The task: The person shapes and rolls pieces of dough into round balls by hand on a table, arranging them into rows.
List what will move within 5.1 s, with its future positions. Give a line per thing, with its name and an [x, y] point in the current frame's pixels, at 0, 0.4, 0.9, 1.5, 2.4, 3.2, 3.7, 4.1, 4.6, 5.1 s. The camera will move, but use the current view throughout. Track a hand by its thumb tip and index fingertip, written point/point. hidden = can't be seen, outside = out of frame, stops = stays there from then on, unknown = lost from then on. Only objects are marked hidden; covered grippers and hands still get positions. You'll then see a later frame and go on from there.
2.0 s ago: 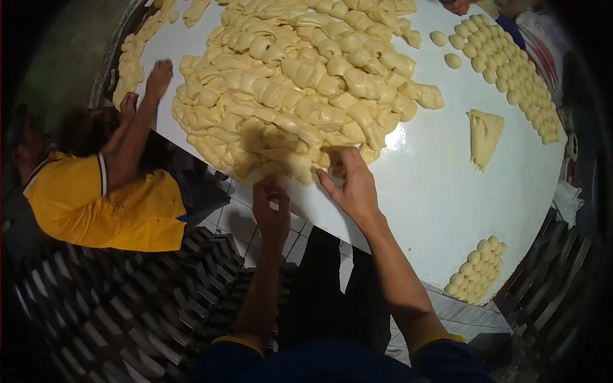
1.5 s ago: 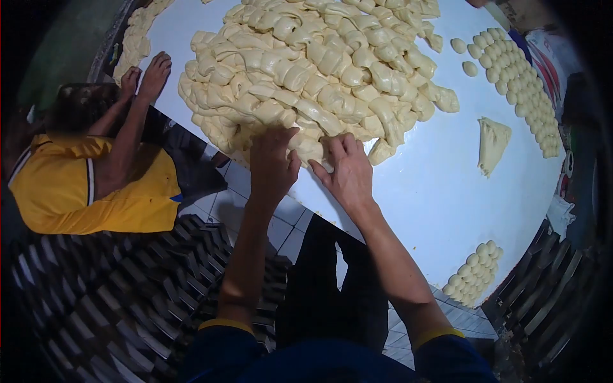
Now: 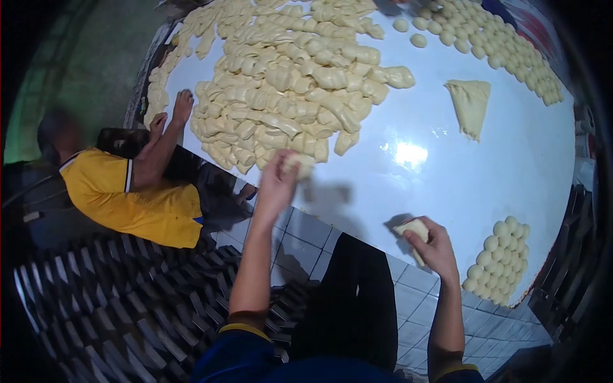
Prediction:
small pale dough piece: [299, 165] [412, 230] [430, 228] [397, 207] hidden hidden hidden hidden [375, 227] [382, 206]
small pale dough piece: [414, 231] [437, 223] [449, 239] [464, 241] hidden hidden [420, 257] [419, 258] [436, 255] [448, 240]
left hand: [302, 166]/[296, 154] [406, 236]/[403, 208] [436, 235]/[428, 215] [393, 213]/[387, 198] [387, 234]/[386, 225] [404, 232]/[403, 225] [385, 235]/[384, 229] [395, 236]/[396, 230] [379, 224]/[377, 218] [385, 202]/[384, 198]
right hand: [406, 233]/[405, 227] [429, 222]/[434, 211] [442, 242]/[447, 226] [467, 249]/[476, 239] [418, 251]/[423, 251] [419, 232]/[424, 237] [417, 246]/[423, 249] [416, 245]/[422, 250] [428, 245]/[434, 248] [442, 227]/[448, 233]

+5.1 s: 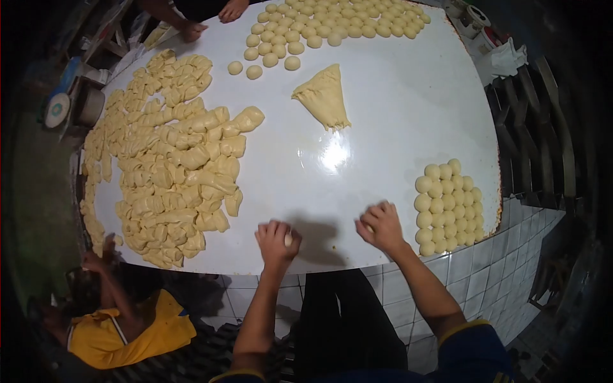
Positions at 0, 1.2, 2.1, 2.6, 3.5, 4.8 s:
small pale dough piece: [371, 229] hidden hidden hidden hidden [371, 254]
left hand: [293, 232]/[289, 230] [298, 243]/[297, 244] [303, 225]/[298, 226] [323, 232]/[318, 234] [321, 251]/[318, 252] [309, 252]/[306, 251]
right hand: [358, 222]/[366, 224] [358, 237]/[366, 236] [341, 223]/[349, 221] [332, 237]/[340, 239] [340, 254]/[346, 253] [354, 250]/[363, 250]

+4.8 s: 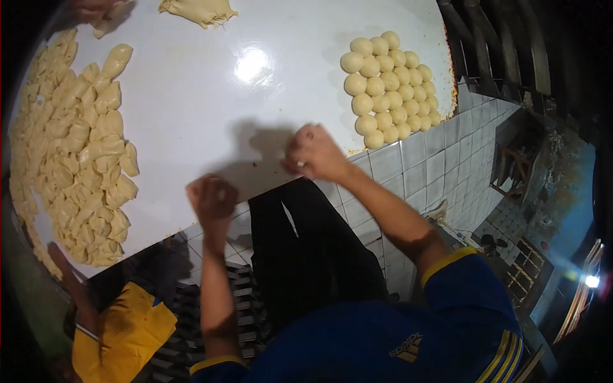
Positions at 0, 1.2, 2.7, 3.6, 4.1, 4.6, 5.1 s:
small pale dough piece: hidden hidden hidden [289, 151] [348, 132] stops
small pale dough piece: [303, 161] [298, 159] hidden [355, 150] stops
left hand: [228, 180]/[223, 181] [235, 175]/[230, 175] [236, 148]/[231, 145] [294, 160]/[299, 136] [340, 151]/[356, 124] [256, 182]/[247, 150] [134, 187]/[134, 199]
right hand: [281, 161]/[292, 158] [278, 159]/[290, 157] [270, 135]/[278, 130] [344, 161]/[357, 144] [349, 160]/[371, 149] [339, 153]/[349, 119] [249, 172]/[237, 157]

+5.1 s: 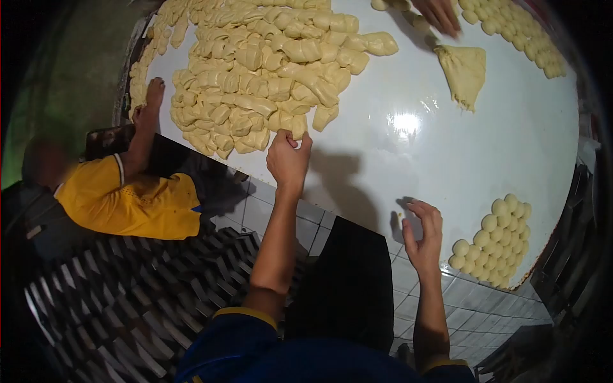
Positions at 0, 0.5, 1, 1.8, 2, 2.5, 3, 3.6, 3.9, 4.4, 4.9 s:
small pale dough piece: [298, 127] [358, 188] [402, 182] hidden hidden hidden hidden hidden hidden [429, 203] hidden
left hand: [307, 135]/[294, 141] [367, 221]/[363, 199] [333, 171]/[331, 158] [330, 177]/[329, 162] [330, 178]/[329, 164] [329, 176]/[328, 166] [329, 175]/[330, 164] [331, 174]/[329, 166] stops
right hand: [406, 220]/[411, 205] [360, 187]/[355, 176] [394, 181]/[399, 178] [396, 173]/[401, 177] [435, 174]/[440, 177] [427, 195]/[432, 186] [467, 110]/[470, 101] [458, 124]/[460, 121] [459, 101]/[462, 103] [420, 193]/[428, 197] [428, 167]/[432, 172]

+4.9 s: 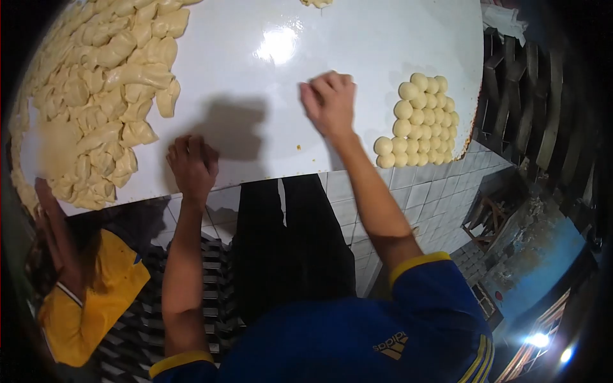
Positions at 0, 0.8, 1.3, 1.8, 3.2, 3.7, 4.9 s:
small pale dough piece: hidden hidden [321, 145] hidden [335, 143] hidden hidden
right hand: [303, 86]/[310, 89] [282, 102]/[291, 108] [304, 133]/[313, 136] [325, 97]/[333, 106] [317, 134]/[326, 137] [311, 106]/[322, 113] [303, 110]/[312, 118]

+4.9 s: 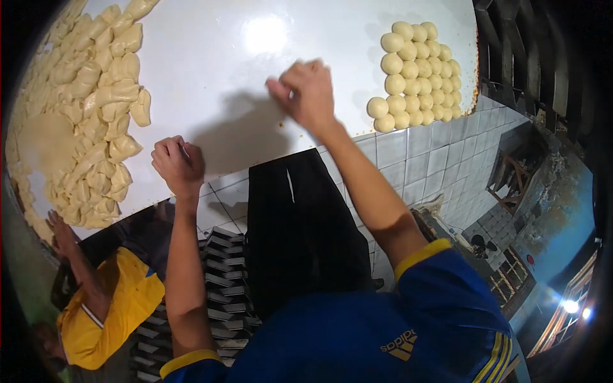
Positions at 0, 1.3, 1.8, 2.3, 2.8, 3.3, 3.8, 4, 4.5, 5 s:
small pale dough piece: hidden hidden hidden hidden [317, 117] [317, 96] [380, 84] [384, 88] [377, 89] [377, 89]
left hand: [187, 144]/[181, 140] [182, 142]/[177, 139] [186, 145]/[180, 141] [186, 145]/[180, 141] [186, 144]/[181, 141] [186, 145]/[180, 141] [185, 145]/[181, 142] [185, 144]/[180, 143] [184, 147]/[179, 140] [169, 153]/[160, 151]
right hand: [274, 85]/[286, 91] [295, 106]/[309, 113] [292, 79]/[306, 86] [278, 96]/[293, 100] [298, 111]/[312, 114] [313, 110]/[314, 84] [368, 95]/[379, 77] [376, 97]/[389, 80] [249, 92]/[248, 63] [124, 118]/[118, 94]

